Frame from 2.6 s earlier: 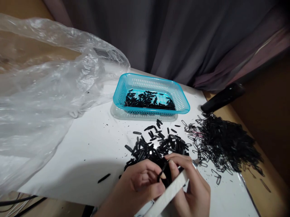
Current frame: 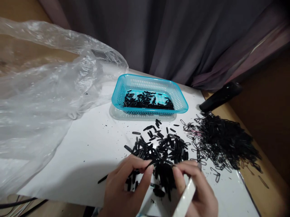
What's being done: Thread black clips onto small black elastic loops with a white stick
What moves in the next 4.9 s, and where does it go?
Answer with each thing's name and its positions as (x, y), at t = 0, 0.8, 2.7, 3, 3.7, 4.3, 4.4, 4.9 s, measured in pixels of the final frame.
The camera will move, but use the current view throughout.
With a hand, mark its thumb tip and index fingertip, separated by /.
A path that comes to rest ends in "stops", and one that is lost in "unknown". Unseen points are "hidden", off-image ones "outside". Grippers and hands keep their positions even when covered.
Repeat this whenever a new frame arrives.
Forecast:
white stick tool: (185, 199) (213, 176) (180, 206) (192, 193) (210, 172) (182, 194) (174, 192) (163, 189)
small black clip: hidden hidden (156, 176) (123, 157) hidden hidden hidden hidden
left hand: (146, 167)/(149, 170) (150, 168)/(150, 161) (153, 174)/(148, 184) (125, 161)/(121, 162) (138, 158)/(144, 154) (139, 155)/(141, 151) (141, 157)/(143, 150) (144, 161)/(150, 155)
right hand: (174, 169)/(173, 175) (212, 158)/(213, 156) (172, 182)/(168, 197) unknown

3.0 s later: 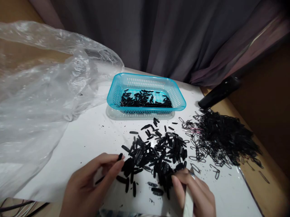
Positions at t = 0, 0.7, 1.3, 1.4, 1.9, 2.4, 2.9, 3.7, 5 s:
white stick tool: (190, 192) (210, 169) (180, 193) (172, 192) (161, 188) (173, 187) (164, 190) (170, 194) (178, 193)
small black clip: hidden hidden hidden hidden (150, 157) (154, 161) (157, 161) (159, 165) (161, 166)
left hand: (122, 161)/(118, 162) (136, 158)/(142, 154) (137, 155)/(139, 150) (139, 157)/(141, 149) (142, 160)/(147, 155) (148, 165)/(148, 155) (147, 167)/(154, 167) (155, 171)/(152, 188) (153, 173)/(157, 170)

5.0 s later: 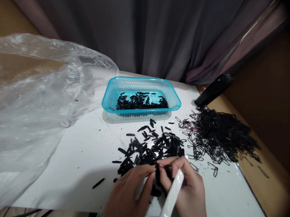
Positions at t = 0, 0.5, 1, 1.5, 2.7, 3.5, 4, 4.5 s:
white stick tool: (173, 193) (182, 199) (182, 205) (189, 200) (177, 191) (171, 199) (196, 197) (206, 199)
small black clip: (157, 167) (156, 167) (155, 171) (154, 174) hidden hidden hidden hidden
small black clip: hidden hidden hidden hidden hidden hidden (177, 161) (170, 163)
left hand: (149, 174)/(153, 171) (147, 174)/(153, 168) (148, 173)/(150, 177) (151, 173)/(152, 174) (150, 164)/(149, 182) (150, 168)/(147, 189) (149, 176)/(152, 182) (163, 167)/(166, 168)
right hand: (162, 168)/(173, 180) (167, 171)/(180, 193) (163, 180)/(175, 202) (169, 175)/(185, 194) (166, 168)/(166, 162) (168, 178)/(159, 177) (180, 164)/(178, 165) (176, 163)/(170, 165)

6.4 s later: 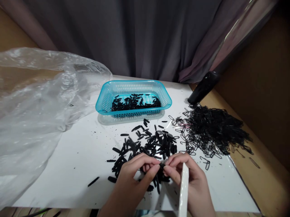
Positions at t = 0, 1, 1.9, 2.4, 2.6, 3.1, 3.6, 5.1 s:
white stick tool: (184, 190) (178, 192) (177, 191) (186, 190) (184, 189) (208, 185) (202, 190) hidden
small black clip: (162, 165) (159, 165) (157, 166) (158, 167) (158, 166) (181, 152) (177, 163) hidden
left hand: (155, 165)/(160, 167) (155, 166)/(158, 176) (154, 168)/(157, 178) (155, 170)/(158, 179) (154, 170)/(156, 179) (139, 167)/(138, 176) (141, 176)/(141, 189) (157, 200)/(154, 204)
right hand: (165, 165)/(170, 169) (158, 170)/(159, 167) (159, 171)/(163, 173) (161, 168)/(161, 167) (157, 172)/(161, 164) (185, 152)/(187, 151) (184, 166)/(181, 165) unknown

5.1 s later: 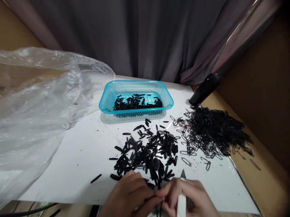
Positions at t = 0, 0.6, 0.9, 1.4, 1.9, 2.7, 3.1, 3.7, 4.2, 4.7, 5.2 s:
white stick tool: hidden (213, 164) (209, 178) (174, 193) (218, 170) (180, 189) (165, 191) (198, 175) (167, 187) (164, 185) (168, 187)
left hand: (159, 197)/(155, 202) (142, 164)/(144, 166) (140, 162)/(142, 166) (149, 175)/(154, 174) (143, 162)/(146, 164) (144, 161)/(147, 163) (149, 167)/(155, 167) (149, 164)/(153, 166) (155, 163)/(155, 161) (149, 164)/(151, 162) (150, 162)/(155, 161)

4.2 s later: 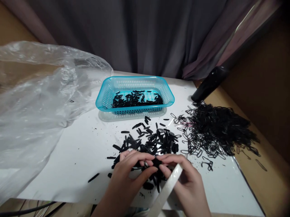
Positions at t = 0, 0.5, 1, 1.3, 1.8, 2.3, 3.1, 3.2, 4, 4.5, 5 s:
white stick tool: (166, 190) (163, 187) (166, 191) (167, 191) (165, 197) (173, 200) (164, 202) (163, 201) (189, 171) (158, 153) (159, 153)
small black clip: hidden hidden (152, 161) (153, 164) (154, 164) (155, 172) (156, 173) (156, 172) hidden hidden hidden
left hand: (153, 163)/(154, 161) (148, 164)/(150, 162) (148, 162)/(154, 162) (151, 167)/(156, 165) (148, 166)/(152, 169) (145, 184)/(156, 177) (147, 178)/(155, 176) (148, 178)/(155, 176) (130, 156)/(135, 156) (131, 161)/(138, 162) (132, 168)/(139, 171)
right hand: (163, 166)/(162, 164) (165, 162)/(163, 157) (157, 166)/(153, 154) (156, 164)/(153, 163) (168, 172)/(157, 163) (167, 177)/(157, 173) (162, 179)/(155, 174) (162, 177)/(155, 173) (186, 148)/(182, 140) (157, 138)/(152, 142) (159, 134)/(152, 140)

